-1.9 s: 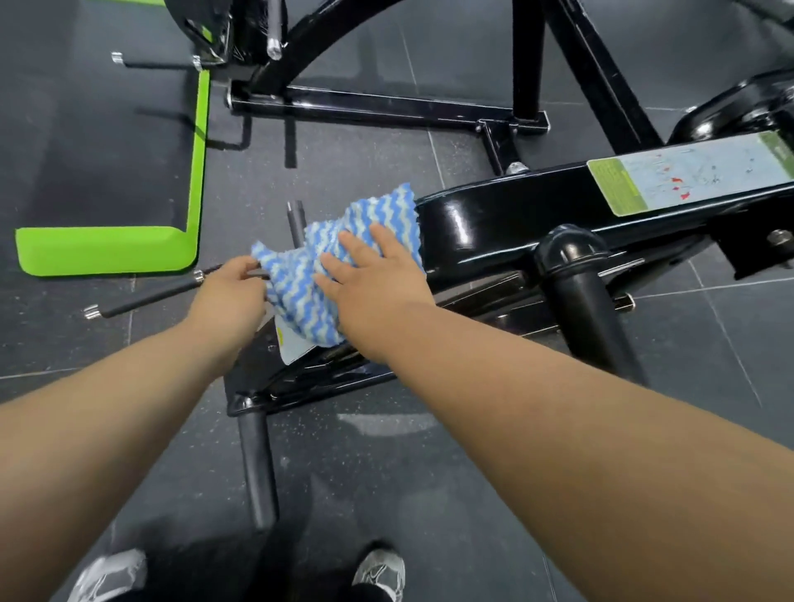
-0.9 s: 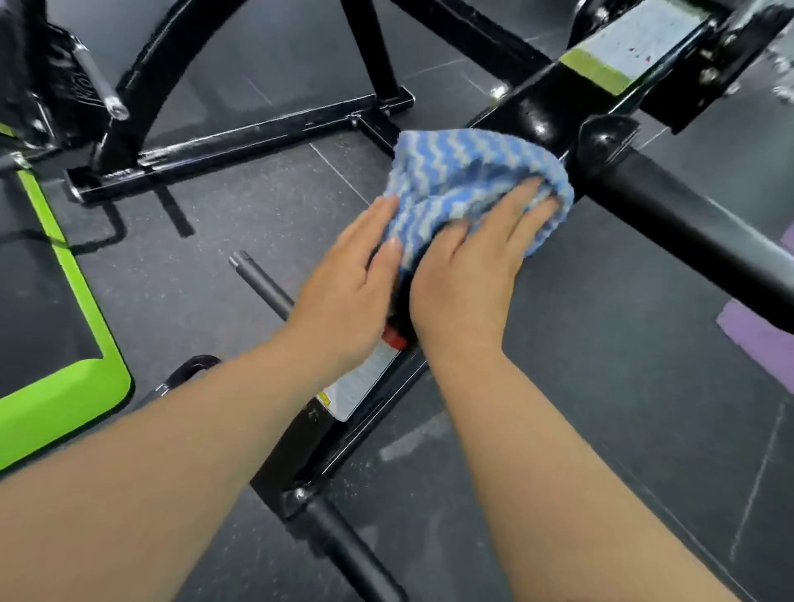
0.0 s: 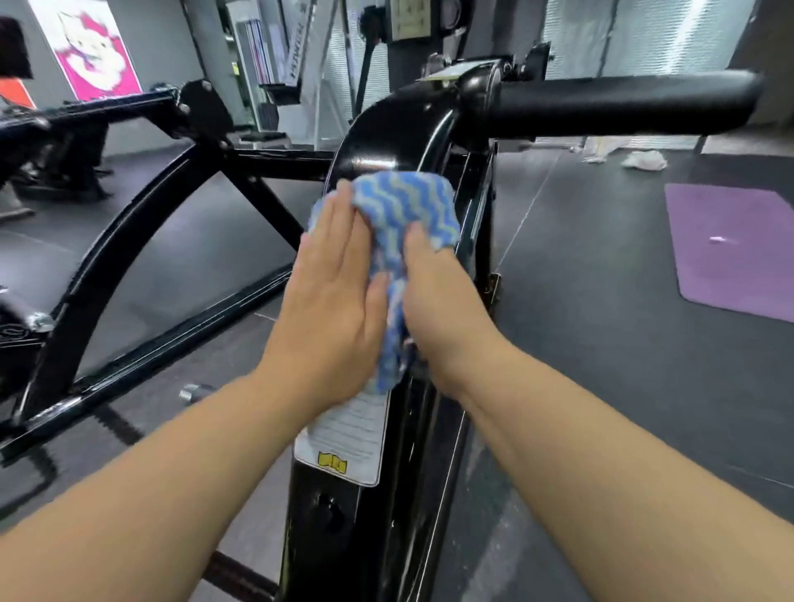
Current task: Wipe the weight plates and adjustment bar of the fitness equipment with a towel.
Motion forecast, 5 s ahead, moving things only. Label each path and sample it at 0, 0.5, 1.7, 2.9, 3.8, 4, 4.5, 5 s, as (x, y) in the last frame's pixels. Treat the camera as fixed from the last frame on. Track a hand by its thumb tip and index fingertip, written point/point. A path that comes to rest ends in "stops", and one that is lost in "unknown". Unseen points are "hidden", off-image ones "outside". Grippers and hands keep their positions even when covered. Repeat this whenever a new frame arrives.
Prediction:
blue and white wavy-striped towel: (391, 248) (393, 282) (347, 395) (344, 325) (340, 340) (310, 418) (320, 401) (320, 424)
left hand: (379, 264)/(363, 195) (396, 309)/(372, 228) (302, 415)/(301, 375) (276, 328)/(293, 310) (259, 412)/(269, 397) (264, 406)/(273, 378) (295, 431)/(319, 441) (308, 472)/(304, 429)
right hand: (400, 212)/(374, 238) (410, 255)/(379, 261) (339, 383)/(372, 368) (270, 290)/(315, 277) (267, 306)/(323, 297) (229, 372)/(264, 389) (296, 265)/(288, 260) (390, 347)/(427, 302)

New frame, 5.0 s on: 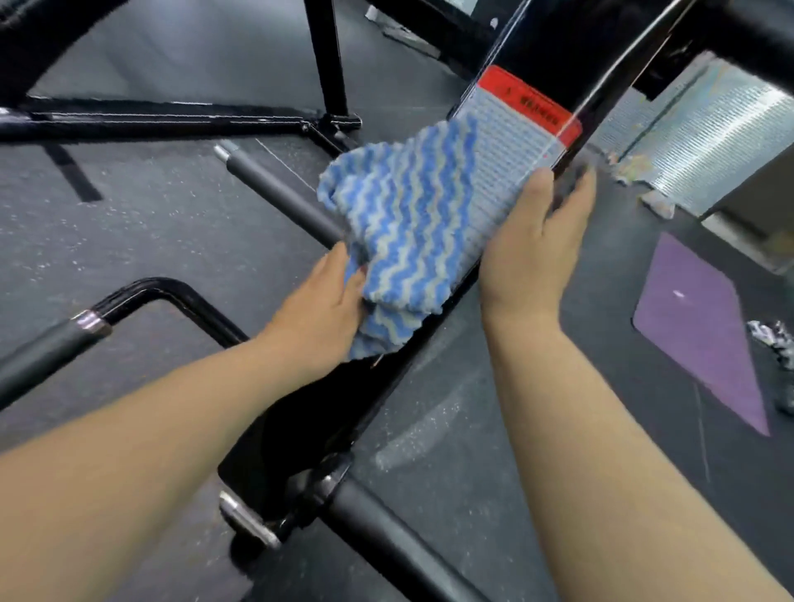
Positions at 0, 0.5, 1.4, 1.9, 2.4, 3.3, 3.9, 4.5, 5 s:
blue and white wavy-striped towel: (399, 230) (375, 258) (368, 267) (356, 316) (343, 369) (406, 297) (407, 287) (352, 398) (307, 430)
left hand: (374, 265)/(374, 230) (343, 308)/(370, 254) (341, 311)/(347, 286) unknown
right hand: (546, 172)/(579, 157) (517, 199)/(515, 196) (503, 235)/(476, 224) (485, 248)/(482, 222) (379, 366)/(381, 369) (499, 242)/(541, 208) (519, 221)/(483, 206) (411, 394)/(417, 381) (423, 362)/(411, 352)

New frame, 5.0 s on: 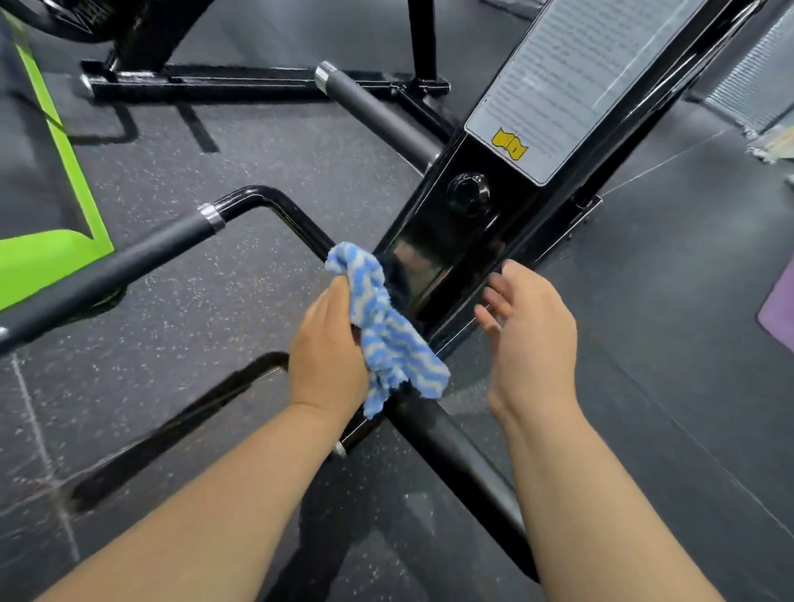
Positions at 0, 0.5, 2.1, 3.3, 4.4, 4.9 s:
blue and white wavy-striped towel: (382, 329) (401, 288) (386, 324) (323, 358) (353, 375) (451, 349)
left hand: (365, 312)/(361, 298) (413, 286)/(386, 262) (383, 315)/(342, 289) (312, 353)/(326, 355) (328, 341)/(326, 358) (370, 302)/(374, 295)
right hand: (506, 265)/(493, 257) (471, 255)/(478, 234) (464, 258)/(481, 246) (407, 327)/(439, 299) (454, 339)/(443, 342) (468, 338)/(477, 334)

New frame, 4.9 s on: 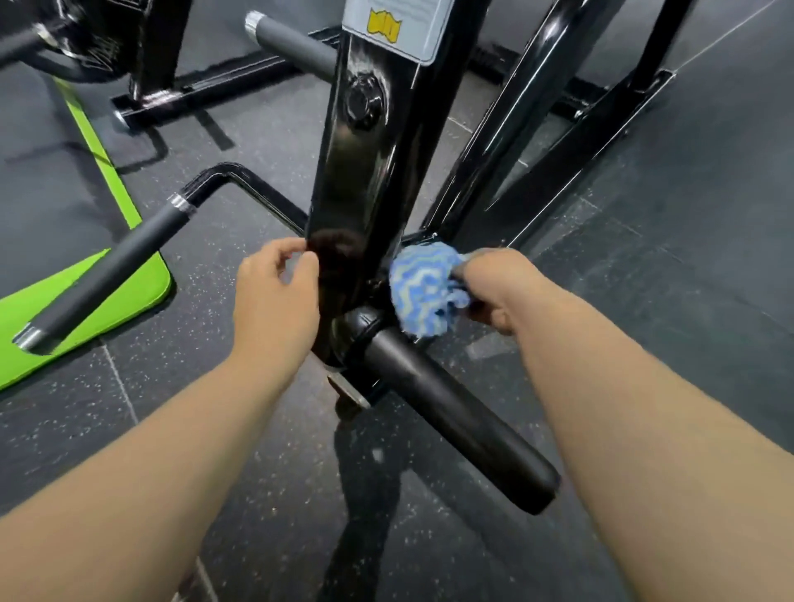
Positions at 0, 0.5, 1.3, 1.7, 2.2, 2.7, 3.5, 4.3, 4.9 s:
blue and white wavy-striped towel: (427, 288) (407, 321) (411, 255) (414, 269) (423, 272) (420, 270) (407, 288) (434, 171) (302, 133)
left hand: (315, 253)/(322, 246) (303, 277)/(314, 266) (324, 213)/(323, 185) (309, 199)/(326, 189) (314, 202)/(324, 181) (340, 233)/(301, 186) (340, 233)/(301, 184) (307, 218)/(320, 185) (271, 195)/(274, 148)
right hand: (447, 273)/(449, 267) (401, 341)/(407, 340) (412, 235)/(411, 259) (414, 236)/(418, 250) (408, 222)/(399, 241) (377, 212)/(376, 222) (382, 227)/(374, 228) (444, 160)/(435, 129) (297, 152)/(304, 110)

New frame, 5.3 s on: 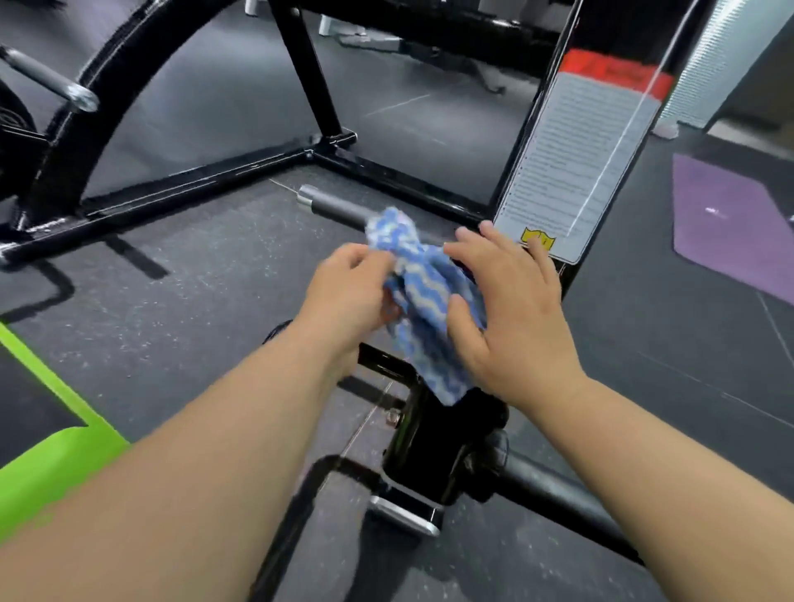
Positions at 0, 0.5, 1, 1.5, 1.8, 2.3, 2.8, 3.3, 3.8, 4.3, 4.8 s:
blue and white wavy-striped towel: (424, 298) (410, 227) (409, 258) (363, 228) (315, 206) (340, 226) (427, 286) (403, 371) (388, 352) (311, 330) (300, 341)
left hand: (394, 264)/(400, 262) (449, 271)/(460, 255) (410, 249)/(411, 239) (362, 238)/(369, 203) (307, 210)/(314, 178) (335, 233)/(337, 219) (433, 295)/(442, 291) (405, 348)/(405, 356) (385, 347)/(391, 356) (298, 321)/(328, 311) (301, 340)/(318, 311)
right hand: (456, 297)/(443, 254) (470, 228)/(481, 233) (424, 261)/(433, 244) (373, 231)/(383, 223) (335, 215)/(334, 191) (386, 242)/(385, 252) (447, 243)/(437, 236) (416, 306)/(409, 325) (406, 351)/(415, 367) (334, 351)/(349, 338) (320, 337)/(323, 336)

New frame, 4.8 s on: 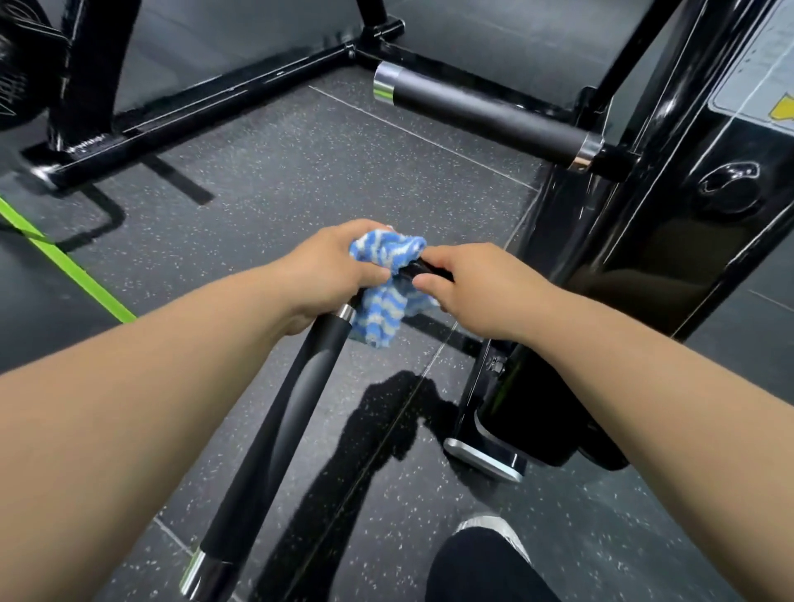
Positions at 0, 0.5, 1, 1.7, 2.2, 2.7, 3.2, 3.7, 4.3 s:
blue and white wavy-striped towel: (387, 276) (378, 286) (464, 287) (378, 281) (333, 335) (259, 468) (365, 580) (637, 517) (617, 419)
left hand: (388, 274)/(407, 238) (369, 296)/(389, 252) (445, 285)/(481, 272) (377, 292)/(366, 277) (350, 373)/(329, 363) (263, 521)/(257, 463) (381, 588)/(415, 558) (651, 548)/(666, 485) (559, 451)/(559, 420)
right hand: (411, 272)/(411, 269) (438, 229)/(434, 239) (578, 211)/(557, 201) (527, 246)/(510, 243) (354, 348)/(334, 370) (308, 422)/(282, 459) (376, 573)/(364, 553) (640, 551)/(592, 493) (646, 469)/(654, 429)

